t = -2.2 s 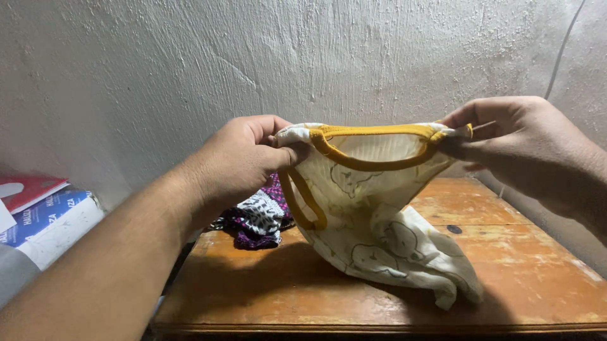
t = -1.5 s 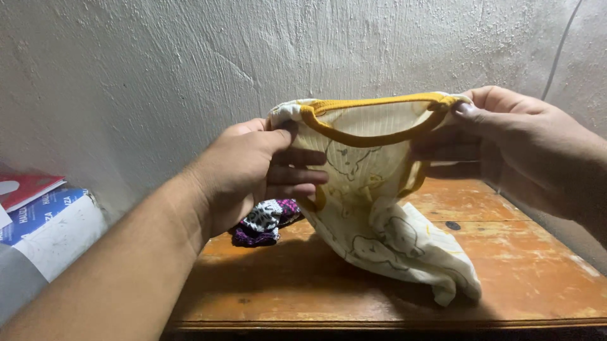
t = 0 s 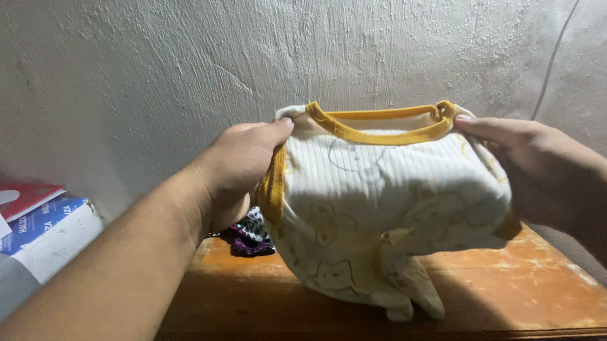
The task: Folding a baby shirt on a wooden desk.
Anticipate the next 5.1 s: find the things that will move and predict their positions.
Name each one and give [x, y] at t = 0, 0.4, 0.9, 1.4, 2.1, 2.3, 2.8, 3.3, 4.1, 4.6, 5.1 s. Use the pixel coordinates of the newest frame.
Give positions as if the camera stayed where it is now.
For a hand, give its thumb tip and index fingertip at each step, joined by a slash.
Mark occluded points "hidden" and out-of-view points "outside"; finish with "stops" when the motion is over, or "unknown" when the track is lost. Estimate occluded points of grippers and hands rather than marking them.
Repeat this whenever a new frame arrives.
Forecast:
white bear-print baby shirt with yellow trim: [375, 208] [368, 250] [371, 252] [367, 247] [373, 246] [378, 237] [383, 225] [383, 226] [379, 227] [379, 225] [381, 241]
left hand: [286, 121]/[307, 146] [294, 176]/[310, 191] [316, 196]/[319, 195] [333, 194]/[323, 153] [351, 228]/[334, 215] [346, 226]/[335, 205] [336, 217]/[334, 200] [338, 220]/[330, 207] [339, 253]/[333, 264] [309, 207]/[311, 219] [300, 228]/[275, 213]
right hand: [449, 113]/[434, 111] [479, 168]/[466, 165] [442, 194]/[426, 194] [412, 197]/[409, 160] [410, 237]/[398, 222] [441, 233]/[417, 215] [442, 218]/[428, 197] [442, 217]/[450, 216] [437, 280]/[450, 274] [476, 242]/[467, 240] [457, 240]/[462, 242]

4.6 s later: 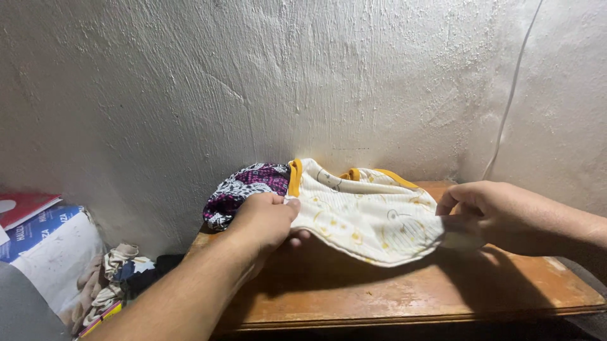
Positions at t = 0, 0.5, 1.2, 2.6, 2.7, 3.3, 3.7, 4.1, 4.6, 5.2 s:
white bear-print baby shirt with yellow trim: [365, 214] [368, 229] [363, 229] [373, 247] [371, 250] [367, 240] [378, 230] [382, 232] stops
purple, black and white patterned garment: [247, 189] [247, 189] [247, 189] [247, 189] [247, 189] [259, 187] [262, 186] [246, 193] stops
left hand: [299, 200]/[302, 211] [291, 219]/[267, 207] [343, 246]/[327, 211] [339, 259]/[317, 215] [323, 249]/[307, 207] [268, 212]/[269, 199] [251, 200]/[252, 183] [304, 216]/[300, 214] [308, 224]/[303, 198] [321, 244]/[320, 236]
right hand: [453, 227]/[447, 225] [437, 225]/[442, 227] [377, 237]/[373, 199] [390, 251]/[381, 213] [375, 246]/[367, 212] [346, 253]/[336, 225] [358, 236]/[353, 214] [362, 233]/[357, 213] [368, 228]/[367, 214] [373, 236]/[389, 211]

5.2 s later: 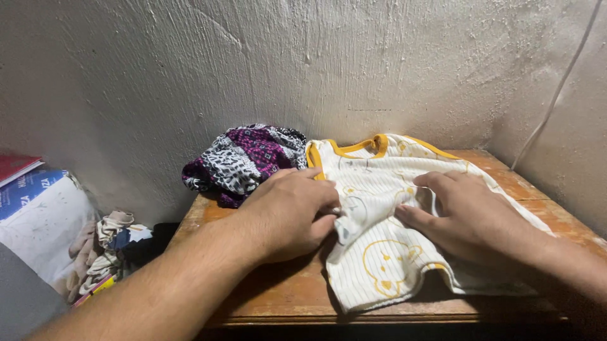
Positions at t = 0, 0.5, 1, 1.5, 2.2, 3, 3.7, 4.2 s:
white bear-print baby shirt with yellow trim: [406, 210] [406, 211] [425, 210] [419, 208] [399, 206] [399, 206] [414, 208] [411, 207]
left hand: [333, 222]/[331, 212] [337, 207]/[344, 190] [353, 203]/[344, 201] [320, 170]/[311, 176] [128, 176]/[120, 177] [208, 155]/[183, 123] [361, 177]/[350, 154] [360, 212]/[339, 194]
right hand: [395, 213]/[415, 183] [415, 222]/[413, 184] [419, 224]/[412, 193] [420, 222]/[414, 198] [390, 213]/[382, 187] [400, 212]/[395, 182] [425, 221]/[434, 189] [428, 241]/[448, 202]

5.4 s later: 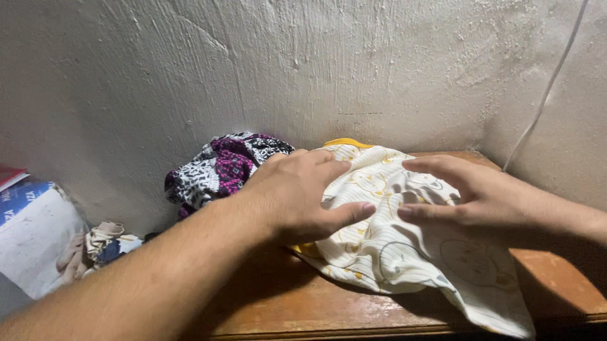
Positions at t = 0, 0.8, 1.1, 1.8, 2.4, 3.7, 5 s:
purple, black and white patterned garment: [226, 170] [226, 170] [226, 170] [226, 170] [222, 175] [220, 160] [236, 146]
left hand: [368, 213]/[343, 164] [373, 190]/[357, 161] [369, 195]/[353, 160] [359, 185]/[322, 157] [223, 164]/[166, 152] [222, 184]/[200, 148] [250, 162]/[216, 128]
right hand: [404, 213]/[408, 167] [416, 226]/[430, 178] [416, 221]/[434, 173] [437, 227]/[416, 177] [457, 180]/[430, 132] [239, 177]/[226, 140] [268, 157]/[262, 125]

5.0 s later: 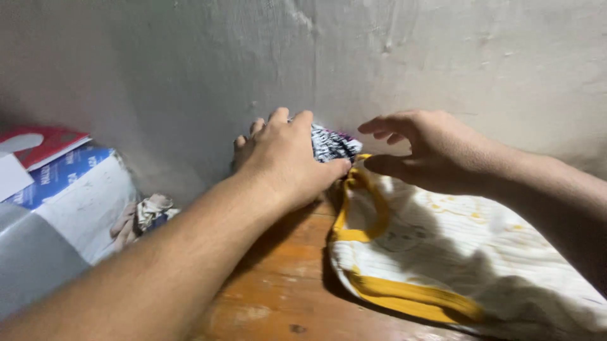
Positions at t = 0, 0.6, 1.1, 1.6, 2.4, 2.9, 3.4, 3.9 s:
white bear-print baby shirt with yellow trim: [474, 251] [474, 251] [474, 251] [474, 251] [509, 267] [519, 262] [568, 259] [568, 259]
purple, black and white patterned garment: [318, 147] [303, 162] stops
left hand: [344, 171]/[303, 125] [549, 246]/[472, 186] [589, 295]/[460, 195] [581, 291]/[459, 196] [473, 166]/[451, 153] [463, 167]/[458, 163] [500, 168]/[478, 136] [533, 237]/[472, 170]
right hand: [364, 167]/[356, 126] [567, 245]/[557, 194] outside/[574, 221] outside/[574, 226] [586, 170]/[583, 171] [567, 173]/[584, 178] [584, 159]/[580, 150] [529, 206]/[517, 171]

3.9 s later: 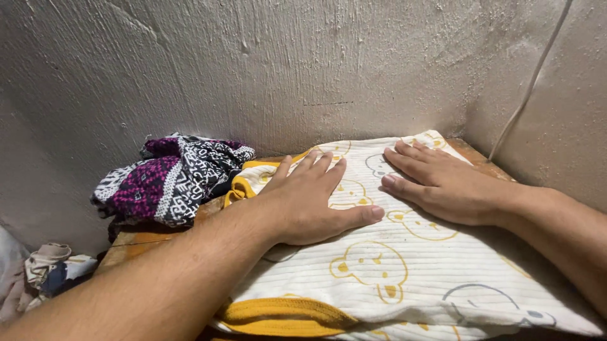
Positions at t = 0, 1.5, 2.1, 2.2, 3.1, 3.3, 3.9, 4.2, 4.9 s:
left hand: [379, 216]/[338, 158] [342, 291]/[303, 209] [340, 295]/[305, 214] [337, 298]/[315, 231] outside/[377, 277] [381, 300]/[365, 277] outside/[347, 299] outside/[341, 306] [299, 313]/[304, 279]
right hand: [390, 184]/[386, 151] [446, 254]/[437, 198] [451, 249]/[436, 210] [462, 258]/[436, 237] [423, 281]/[418, 282] [418, 299]/[413, 281] [501, 300]/[471, 269] [501, 270]/[493, 251] [562, 274]/[528, 239]

